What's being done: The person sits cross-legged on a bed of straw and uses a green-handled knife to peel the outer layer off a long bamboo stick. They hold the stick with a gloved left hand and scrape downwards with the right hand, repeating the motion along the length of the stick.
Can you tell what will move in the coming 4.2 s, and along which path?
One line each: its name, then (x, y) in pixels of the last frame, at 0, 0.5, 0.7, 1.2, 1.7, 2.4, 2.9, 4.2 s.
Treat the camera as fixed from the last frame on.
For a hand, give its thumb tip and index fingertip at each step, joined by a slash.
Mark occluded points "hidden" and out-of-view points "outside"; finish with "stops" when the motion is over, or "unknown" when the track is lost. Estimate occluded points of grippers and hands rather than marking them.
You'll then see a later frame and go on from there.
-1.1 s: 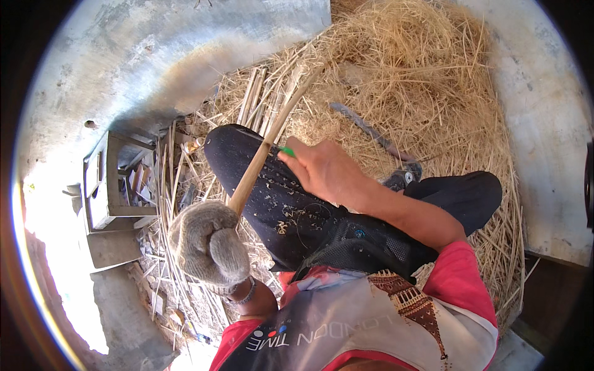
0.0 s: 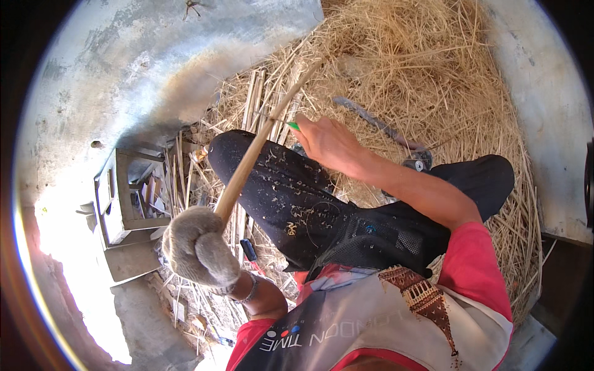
long bamboo stick: (263, 134) (269, 128) (267, 129) (272, 124) (278, 140) (255, 143) (270, 162) (263, 145)
green-handled knife: (291, 124) (287, 125) (287, 118) (294, 108) (282, 160) (272, 138) (282, 179) (314, 102)
left hand: (204, 229)/(206, 221) (213, 223)/(208, 212) (210, 232)/(206, 217) (203, 219)/(210, 212) (287, 246)/(261, 234) (224, 218)/(218, 211) (263, 231)/(254, 222) (257, 236)/(241, 218)
right hand: (289, 136)/(300, 134) (293, 129)/(303, 131) (290, 125)/(294, 131) (292, 114)/(296, 118) (291, 164)/(303, 157) (283, 146)/(292, 140) (287, 189)/(300, 178) (312, 111)/(315, 110)

